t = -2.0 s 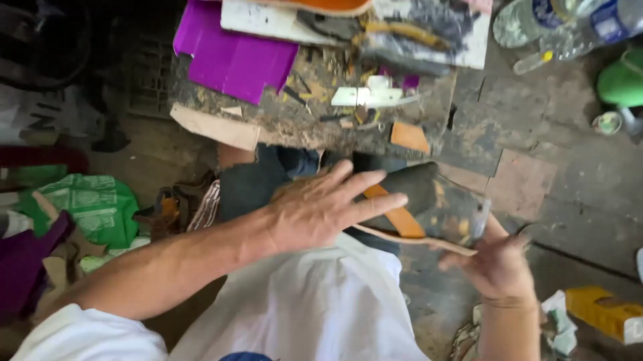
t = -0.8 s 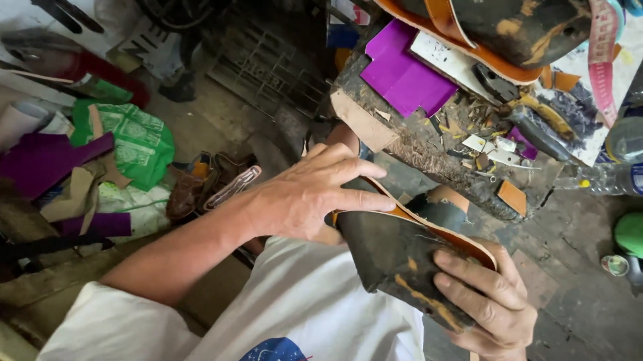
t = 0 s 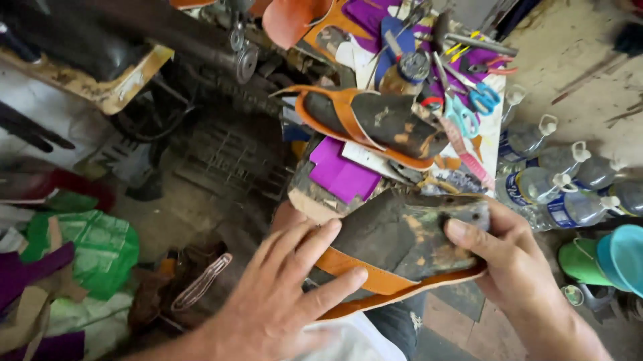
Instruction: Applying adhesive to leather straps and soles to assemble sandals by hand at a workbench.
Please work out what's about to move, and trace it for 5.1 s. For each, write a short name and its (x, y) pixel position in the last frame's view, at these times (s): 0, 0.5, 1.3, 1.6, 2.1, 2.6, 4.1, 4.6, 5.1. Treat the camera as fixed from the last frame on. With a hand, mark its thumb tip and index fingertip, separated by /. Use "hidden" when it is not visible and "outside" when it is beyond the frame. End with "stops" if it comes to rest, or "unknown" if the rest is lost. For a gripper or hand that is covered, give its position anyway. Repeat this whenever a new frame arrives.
tan leather sandal on a shoe last: (387, 251) (338, 224) (239, 186) (245, 191) (264, 165) (341, 162) (371, 166) stops
tan leather sandal on a shoe last: (372, 122) (372, 122) (372, 122) (372, 122) (387, 117) (511, 102) (527, 154) (532, 154) (577, 135)
pink measuring tape: (460, 145) (452, 139) (413, 13) (453, 90) stops
left hand: (352, 325)/(362, 270) (295, 255)/(308, 206) (207, 231)/(209, 194) (213, 228)/(216, 194) (236, 221)/(231, 179) (323, 196)/(315, 153) (492, 197)/(494, 199) (488, 187)/(509, 183) (505, 191)/(499, 178)
right hand: (452, 226)/(441, 207) (460, 166)/(451, 164) outside (463, 33)/(464, 28) (420, 120)/(425, 117) (527, 141)/(492, 138) (529, 197)/(503, 185) (536, 196)/(506, 178) (566, 204)/(547, 211)

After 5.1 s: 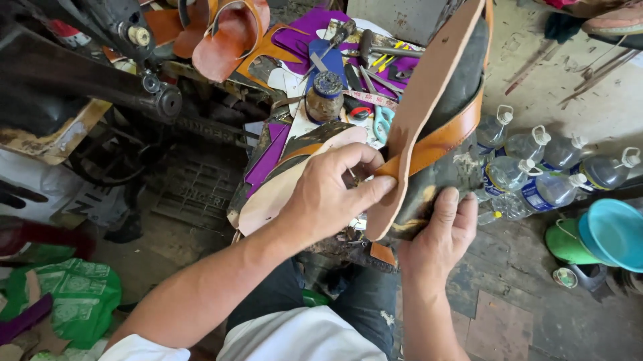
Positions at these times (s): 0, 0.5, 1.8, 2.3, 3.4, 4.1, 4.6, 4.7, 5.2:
tan leather sandal on a shoe last: (437, 125) (447, 123) (557, 210) (554, 268) (410, 333) (397, 329) (399, 335) (399, 334) (406, 332)
left hand: (390, 185)/(386, 173) (386, 198)/(365, 189) (422, 245)/(461, 228) (437, 259)/(448, 224) (374, 320)/(374, 306) (368, 334)/(372, 306) (371, 336)/(375, 309) (370, 335)/(374, 307) (358, 338)/(406, 321)
right hand: (455, 189)/(444, 197) (460, 190)/(456, 196) (463, 255)/(465, 220) (565, 357)/(571, 292) (445, 345)/(441, 352) (413, 346)/(405, 353) (402, 345)/(398, 350) (401, 344)/(398, 349) (387, 349)/(384, 357)

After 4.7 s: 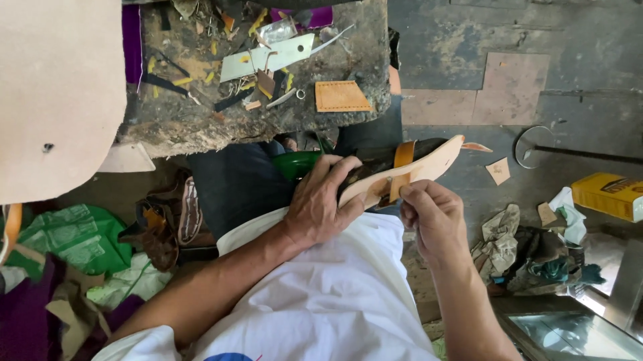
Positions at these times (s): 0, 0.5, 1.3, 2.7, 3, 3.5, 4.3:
tan leather sandal on a shoe last: (400, 172) (408, 171) (406, 175) (403, 174) (400, 171) (399, 172) (382, 148)
left hand: (362, 198)/(360, 161) (348, 209)/(406, 171) (376, 211)/(413, 162) (370, 206)/(400, 158) (371, 209)/(398, 159) (365, 209)/(389, 159) (342, 182)/(358, 125)
right hand: (404, 190)/(402, 198) (388, 202)/(387, 212) (406, 207)/(400, 217) (386, 210)/(389, 228) (396, 211)/(387, 224) (383, 221)/(373, 227) (357, 184)/(354, 208)

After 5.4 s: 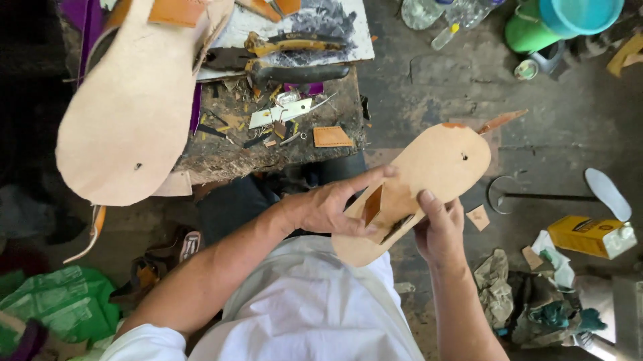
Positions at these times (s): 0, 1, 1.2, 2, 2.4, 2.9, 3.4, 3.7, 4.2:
tan leather sandal on a shoe last: (412, 191) (396, 185) (397, 185) (488, 146) outside outside outside stops
left hand: (374, 235)/(393, 166) (383, 213)/(364, 216) (382, 217)/(362, 221) (331, 246)/(311, 252) (236, 235)/(210, 264) (27, 277)/(73, 281) outside unknown
right hand: (423, 183)/(424, 168) (395, 185)/(412, 189) (391, 187)/(409, 191) (499, 139)/(501, 108) outside outside outside unknown

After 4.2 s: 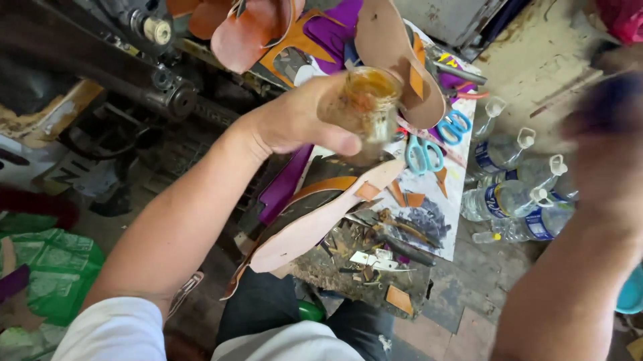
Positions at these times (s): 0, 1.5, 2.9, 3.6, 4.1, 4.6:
tan leather sandal on a shoe last: (321, 211) (325, 199) (324, 200) (305, 189) (265, 258) (253, 237)
glass glue jar: (362, 115) (345, 114) stops
dark blue jar lid: (608, 105) hidden hidden hidden (408, 166) (408, 166)
left hand: (358, 144)/(394, 96) (321, 210)/(332, 165) (345, 173)/(327, 175) (304, 164)/(322, 133) (233, 249)/(268, 200) (213, 209)/(241, 187)
right hand: (543, 114)/(530, 125) (409, 168)/(417, 144) (365, 179)/(386, 148) (350, 192)/(372, 125) (294, 225)/(284, 176) (382, 121)/(348, 104)

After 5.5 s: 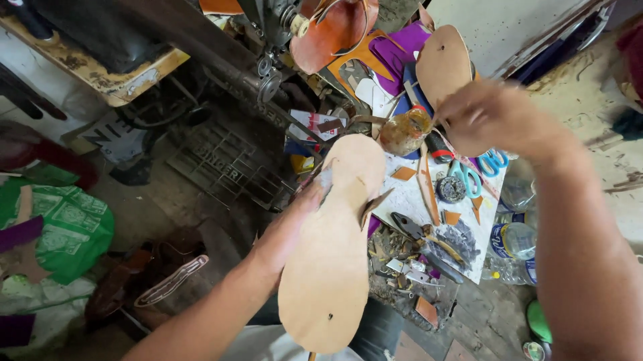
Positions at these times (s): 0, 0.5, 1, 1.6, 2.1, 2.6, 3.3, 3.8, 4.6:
tan leather sandal on a shoe last: (334, 241) (351, 245) (362, 250) (361, 250) (357, 245) (348, 234) (348, 233) (362, 239) (363, 246)
left hand: (316, 192)/(330, 177) (345, 189)/(365, 174) (358, 202)/(361, 184) (360, 203)/(361, 180) (358, 200)/(360, 176) (345, 193)/(346, 168) (343, 190)/(348, 167) (362, 197)/(359, 168) (366, 201)/(369, 175)
right hand: (460, 131)/(443, 120) (427, 265)/(401, 204) (414, 260)/(378, 200) (409, 250)/(370, 207) (412, 252)/(387, 198) (441, 154)/(425, 124) (435, 144)/(430, 134) (393, 266)/(383, 201) (415, 241)/(382, 192)

